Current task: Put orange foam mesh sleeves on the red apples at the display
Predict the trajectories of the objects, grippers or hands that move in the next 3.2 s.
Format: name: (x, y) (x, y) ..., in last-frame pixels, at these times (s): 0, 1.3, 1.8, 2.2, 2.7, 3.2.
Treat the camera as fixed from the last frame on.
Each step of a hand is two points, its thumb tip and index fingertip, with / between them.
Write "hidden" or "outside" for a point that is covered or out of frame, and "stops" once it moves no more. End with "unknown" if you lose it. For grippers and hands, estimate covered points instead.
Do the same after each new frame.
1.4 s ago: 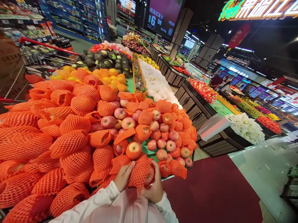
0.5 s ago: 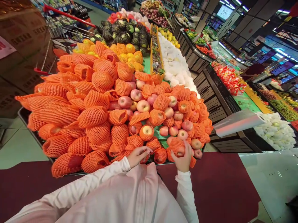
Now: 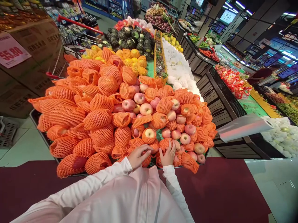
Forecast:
orange foam mesh sleeve: (153, 149) (150, 173) (160, 181) (174, 180) (219, 177) (200, 150)
red apple: hidden hidden hidden hidden (208, 157) (203, 151)
left hand: (151, 151)/(154, 151) (148, 165)/(149, 156) (154, 172)/(156, 173) (169, 166)/(168, 170) (219, 177)/(217, 175) (195, 145)/(192, 144)
right hand: (161, 148)/(170, 140) (151, 164)/(155, 163) (167, 170)/(165, 169) (180, 173)/(176, 165) (224, 183)/(213, 175) (205, 146)/(202, 146)

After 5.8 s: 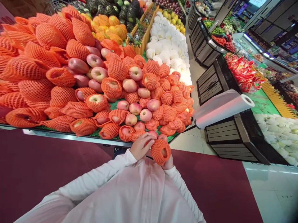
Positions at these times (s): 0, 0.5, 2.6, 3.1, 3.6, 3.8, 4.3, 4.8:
orange foam mesh sleeve: (161, 152) (159, 152) (140, 136) stops
orange foam mesh sleeve: hidden hidden hidden hidden (120, 30) (116, 16) (131, 111) (155, 134)
left hand: (154, 141)/(157, 140) (158, 165)/(161, 141) (114, 52)/(113, 46) unknown
right hand: (166, 143)/(159, 142) (168, 148)/(164, 144) (143, 129)/(151, 127) unknown

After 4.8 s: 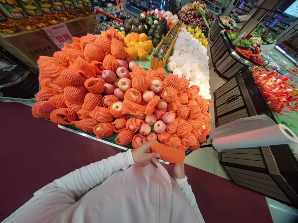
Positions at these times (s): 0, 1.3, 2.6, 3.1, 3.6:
orange foam mesh sleeve: (168, 152) (174, 183) (174, 183) (190, 191) hidden
red apple: (173, 156) (173, 156) (183, 166) (198, 169) hidden
left hand: (159, 154)/(160, 149) (175, 175)/(174, 169) (173, 173)/(172, 170) (170, 154)/(179, 143) (172, 163)/(183, 153)
right hand: (175, 152)/(170, 150) (184, 165)/(181, 167) (178, 167)/(186, 163) (197, 170)/(195, 170) unknown

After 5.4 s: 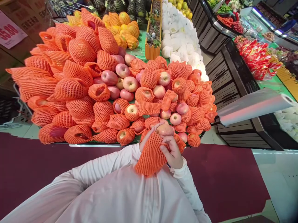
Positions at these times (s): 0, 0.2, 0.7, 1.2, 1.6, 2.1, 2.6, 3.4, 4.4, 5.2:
orange foam mesh sleeve: (151, 155) (151, 154) (165, 158) (167, 150) (175, 142) (175, 144) (159, 159) (149, 165) (156, 156) (172, 151)
red apple: (165, 130) (164, 132) (171, 141) (168, 144) (176, 140) (174, 142) (159, 157) (149, 165) (156, 156) (172, 151)
left hand: (155, 126)/(162, 122) (153, 129)/(164, 125) (163, 145)/(170, 141) (159, 135)/(165, 138) (166, 128)/(173, 130) (171, 138)/(174, 134) (161, 150)/(165, 144) (155, 152)/(148, 157) (154, 143)/(155, 145) (173, 134)/(167, 139)
right hand: (161, 146)/(162, 143) (160, 145)/(160, 143) (178, 140)/(175, 140) (177, 141)/(172, 136) (183, 149)/(179, 136) (174, 148)/(176, 130) (156, 159)/(162, 144) (146, 183)/(150, 153) (158, 163)/(166, 142) (174, 162)/(177, 144)

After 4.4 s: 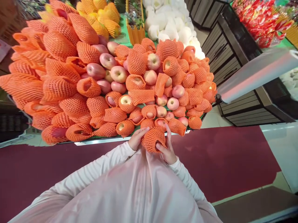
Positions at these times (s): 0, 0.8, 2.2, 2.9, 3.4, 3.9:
orange foam mesh sleeve: (154, 140) (170, 133) (198, 120) hidden hidden hidden
red apple: (154, 140) (170, 134) (197, 121) hidden hidden hidden
orange foam mesh sleeve: (161, 85) (161, 85) (161, 85) (202, 117) (194, 131) (188, 121)
left hand: (151, 128)/(153, 131) (169, 117)/(164, 123) (177, 110)/(175, 103) (196, 122)/(197, 122) (198, 120)/(195, 119) (190, 107)/(187, 112)
right hand: (156, 145)/(163, 126) (172, 143)/(175, 126) (198, 123)/(198, 112) (201, 114)/(193, 116) (197, 120)/(196, 119) (199, 113)/(191, 116)

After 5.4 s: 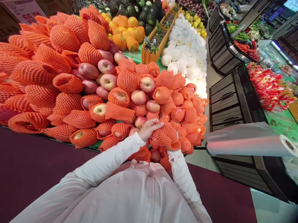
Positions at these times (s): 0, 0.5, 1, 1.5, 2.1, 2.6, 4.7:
orange foam mesh sleeve: (165, 136) (161, 148) (166, 144) (163, 140) (170, 135) (173, 124) (168, 123)
red apple: hidden hidden (162, 144) (159, 139) (170, 135) (173, 122) (168, 121)
orange foam mesh sleeve: (120, 113) (120, 113) (120, 113) (120, 113) (120, 113) (120, 114) (121, 164)
left hand: (165, 124)/(159, 127) (165, 133)/(159, 136) (154, 135)/(162, 137) (158, 140)/(158, 132) (153, 143)/(155, 131) (124, 121)/(121, 114) (122, 167)/(129, 161)
right hand: (171, 130)/(166, 127) (170, 143)/(161, 141) unknown

